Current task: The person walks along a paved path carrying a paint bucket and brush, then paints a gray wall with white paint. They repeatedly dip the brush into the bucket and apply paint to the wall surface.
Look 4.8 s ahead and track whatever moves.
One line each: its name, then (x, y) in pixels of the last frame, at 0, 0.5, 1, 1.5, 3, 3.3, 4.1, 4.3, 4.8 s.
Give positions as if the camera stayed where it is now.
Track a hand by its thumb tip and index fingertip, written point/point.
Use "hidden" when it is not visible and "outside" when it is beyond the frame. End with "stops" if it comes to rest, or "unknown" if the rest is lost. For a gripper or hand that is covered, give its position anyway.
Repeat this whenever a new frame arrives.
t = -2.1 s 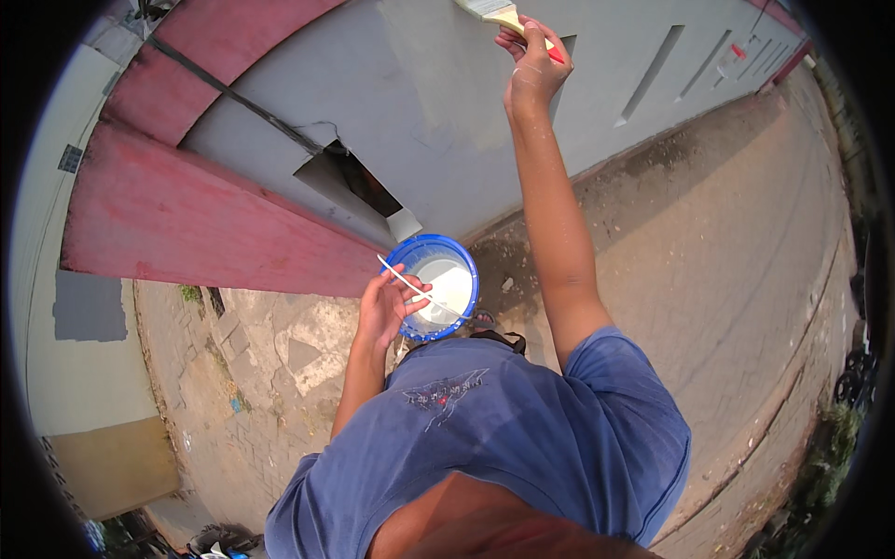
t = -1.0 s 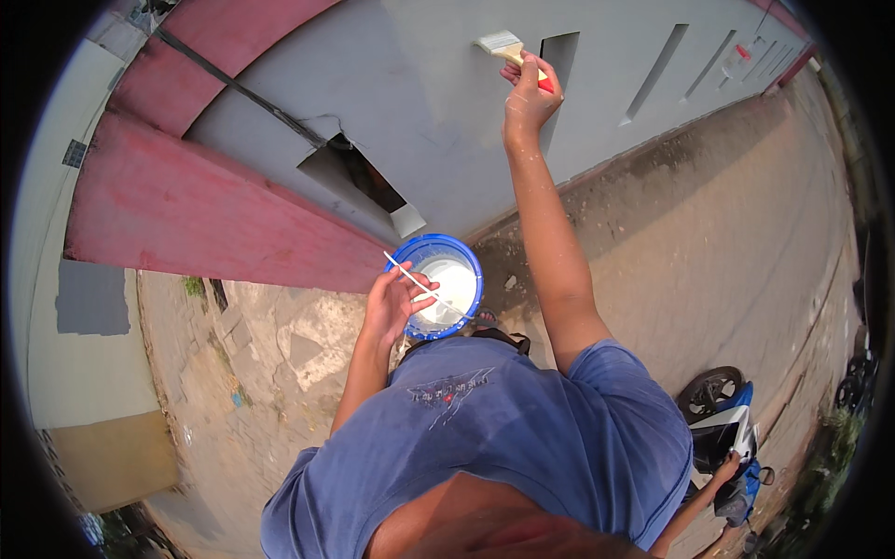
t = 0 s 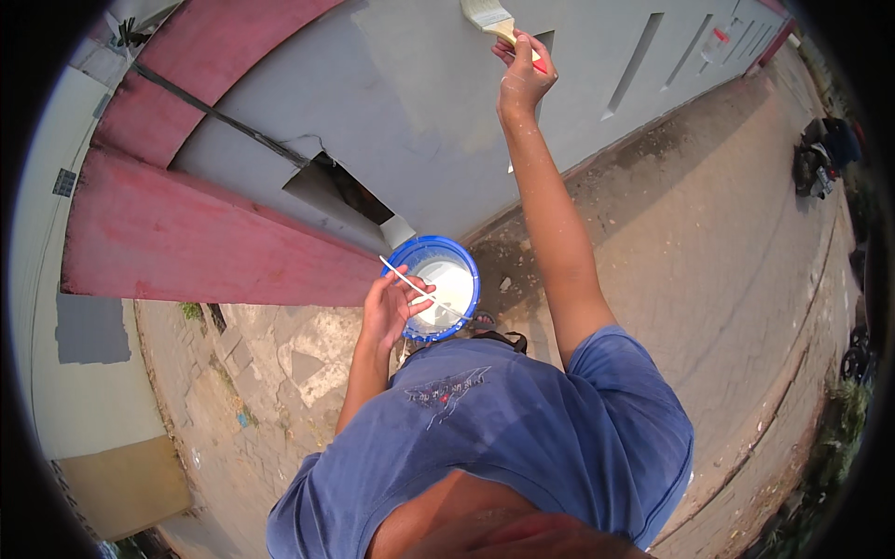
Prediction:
blue paint bucket: (434, 288) (430, 291) (429, 290) (428, 289) (417, 289) (406, 291) (395, 294) (391, 295) (382, 296)
paintbrush with red-tipped handle: (501, 27) (580, 9) (527, 99) (498, 112) (481, 153) (499, 18) (479, 43) (475, 164) (548, 45)
left hand: (389, 272)/(407, 268) (387, 275)/(406, 271) (386, 275)/(405, 271) (385, 276)/(405, 272) (379, 274)/(397, 271) (378, 267)/(398, 266) (370, 269)/(391, 270) (368, 269)/(389, 271) (354, 271)/(377, 271)
right hand: (523, 42)/(514, 38) (569, 6)/(549, 3) (534, 89)/(529, 90) (514, 110)/(508, 108) (493, 148)/(487, 148) (507, 22)/(495, 16) (499, 83)/(490, 76) (492, 163)/(488, 158) (517, 37)/(504, 27)

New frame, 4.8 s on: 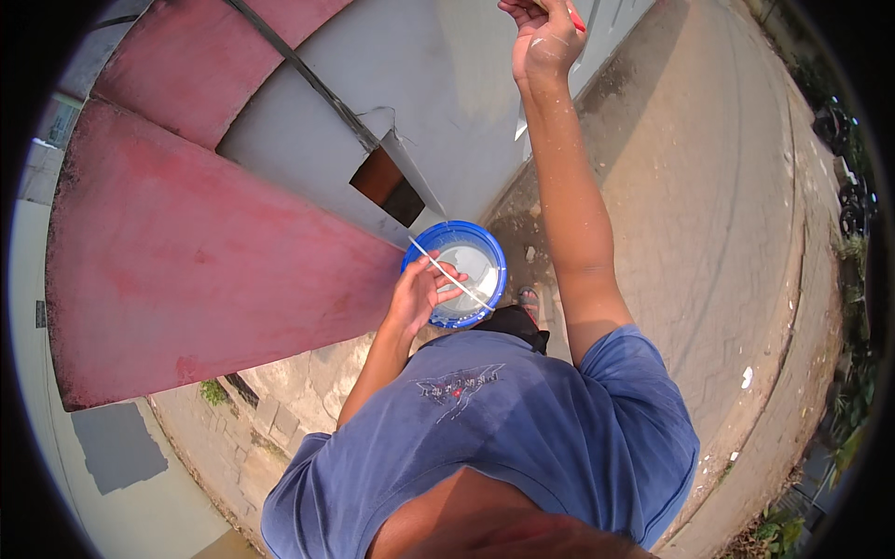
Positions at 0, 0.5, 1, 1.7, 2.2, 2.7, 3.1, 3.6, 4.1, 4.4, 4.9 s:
blue paint bucket: (456, 274) (453, 279) (453, 280) (446, 288) (447, 291) (449, 296) (452, 293) (513, 279) (569, 279) (580, 268) (626, 316)
paintbrush with red-tipped handle: (565, 10) (511, 6) (490, 44) (487, 111) (490, 148) (493, 95) (513, 177) (540, 233) (588, 244) (610, 248) (655, 288)
left hand: (422, 257)/(440, 253) (422, 258)/(440, 256) (424, 260)/(441, 257) (416, 273)/(432, 270) (415, 282)/(431, 279) (418, 282)/(434, 278) (429, 276)/(440, 270) (508, 265)/(517, 261) (591, 308)/(580, 286) unknown
right hand: (541, 6)/(525, 1) (524, 9)/(507, 3) (515, 49)/(503, 48) (505, 109)/(496, 108) (504, 147)/(498, 147) (516, 108)/(506, 104) (525, 181)/(519, 178) (542, 247)/(536, 252) (595, 249)/(588, 254) (624, 257)/(616, 261) (662, 293)/(653, 294)

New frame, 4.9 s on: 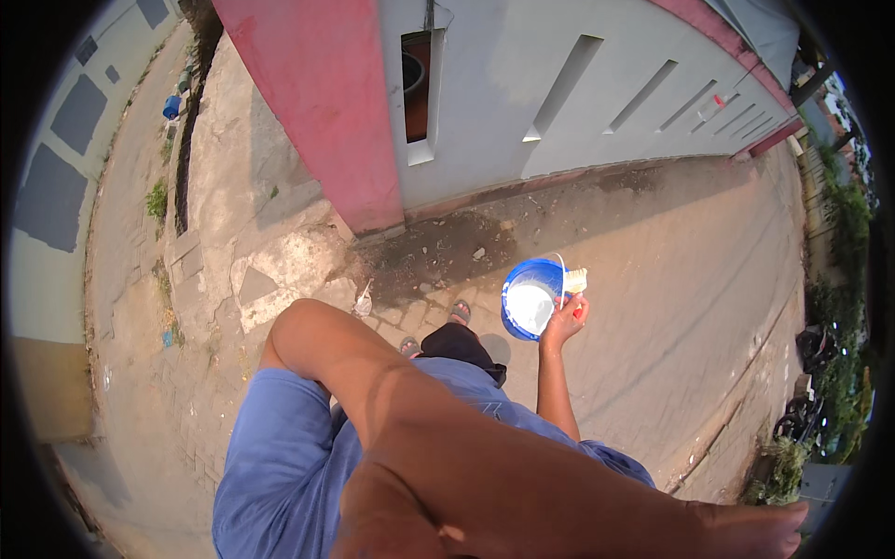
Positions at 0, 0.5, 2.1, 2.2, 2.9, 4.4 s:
blue paint bucket: (537, 299) (512, 299) (480, 164) (480, 164) (461, 166) (484, 208)
paintbrush with red-tipped handle: (576, 288) (555, 285) (494, 147) (487, 149) hidden (524, 167)
left hand: outside (392, 297)/(412, 262) (463, 127)/(478, 141) (460, 125)/(478, 142) (429, 129)/(458, 143) (440, 175)/(471, 187)
right hand: (581, 294)/(572, 294) (561, 292)/(552, 293) (496, 137)/(495, 150) (482, 145)/(486, 157) (436, 173)/(441, 177) (553, 155)/(537, 160)

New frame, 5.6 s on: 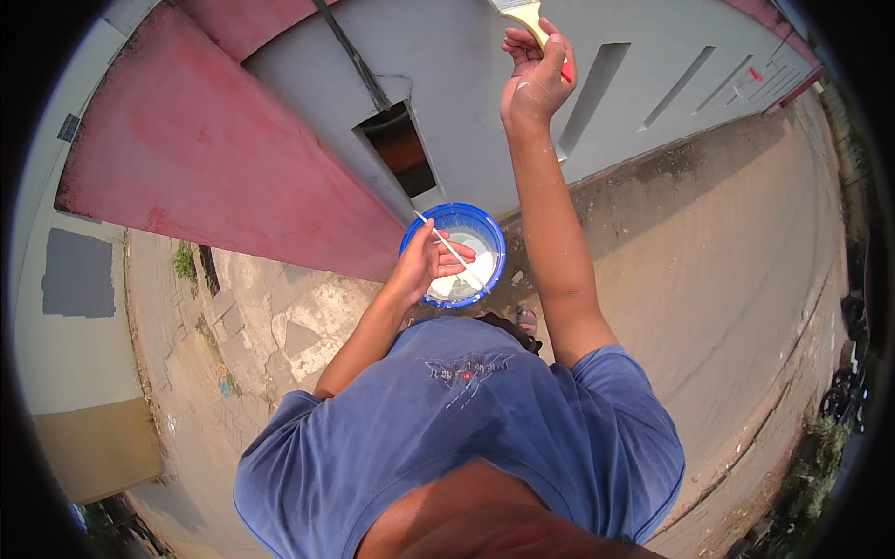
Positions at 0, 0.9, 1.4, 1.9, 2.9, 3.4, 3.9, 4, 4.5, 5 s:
blue paint bucket: (453, 256) (435, 251) (423, 258) (426, 260) (424, 267) (428, 268) stops
paintbrush with red-tipped handle: (527, 15) (537, 23) (522, 139) (510, 135) (548, 56) (523, 161) (517, 67) (510, 127) (534, 100) (526, 137)
left hand: (426, 217)/(447, 236) (415, 211)/(431, 233) (404, 219)/(420, 241) (402, 223)/(416, 244) (401, 229)/(416, 251) (402, 233)/(417, 255) (404, 235)/(418, 258) (404, 237)/(417, 259) stops
right hand: (556, 41)/(538, 23) (567, 48)/(552, 31) (538, 147)/(528, 138) (528, 148)/(519, 139) (577, 78)/(562, 65) (537, 158)/(527, 152) (540, 94)/(529, 79) (527, 144)/(517, 136) (553, 126)/(541, 115) (537, 145)/(528, 138)

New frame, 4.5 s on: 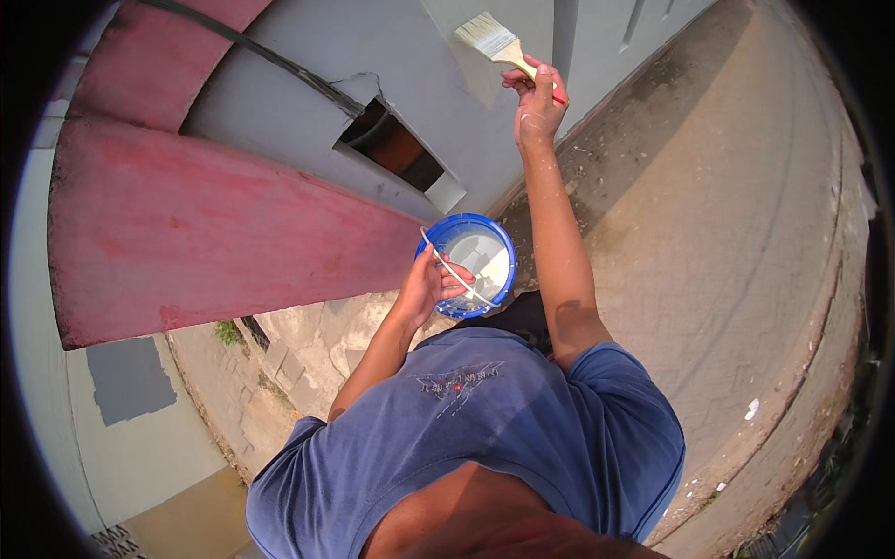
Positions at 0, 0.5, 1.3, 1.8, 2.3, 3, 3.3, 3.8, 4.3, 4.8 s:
paintbrush with red-tipped handle: (508, 52) (515, 94) (510, 72) (501, 97) (523, 141) (519, 16) outside (503, 76) (505, 63) (513, 140)
right hand: (539, 72)/(522, 64) (530, 97)/(518, 94) (533, 86)/(520, 80) (514, 99)/(504, 97) (533, 138)/(525, 135) (563, 34)/(538, 20) outside (529, 91)/(515, 79) (529, 72)/(513, 61) (527, 140)/(516, 136)

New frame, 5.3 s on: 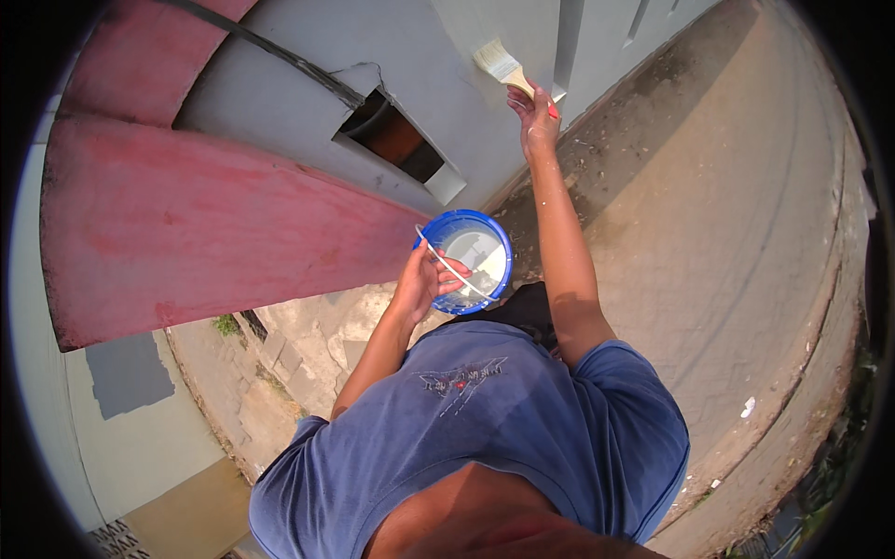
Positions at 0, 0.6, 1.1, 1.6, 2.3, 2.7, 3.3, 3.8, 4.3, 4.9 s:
blue paint bucket: (463, 261) (462, 261) (461, 262) (461, 264) (529, 242) (526, 239) (529, 217) (503, 209) (497, 227) (500, 234)
paintbrush with red-tipped handle: (515, 78) (525, 56) (563, 141) (502, 207) (534, 203) (551, 202) (568, 209) (570, 169) (552, 129) (547, 119)
left hand: (421, 238)/(444, 254) (421, 236)/(443, 253) (418, 232)/(450, 241) (408, 230)/(450, 234) (462, 196)/(502, 191) (466, 201)/(500, 207) (489, 182)/(510, 200) (485, 201)/(495, 216) (475, 223)/(486, 234) (479, 233)/(489, 245)
right hand: (541, 90)/(526, 81) (555, 72)/(542, 65) (581, 143)/(572, 143) (509, 195)/(512, 199) (501, 216)/(496, 220) (550, 199)/(552, 197) (580, 200)/(575, 204) (587, 173)/(578, 171) (564, 130)/(560, 128) (561, 120)/(556, 118)

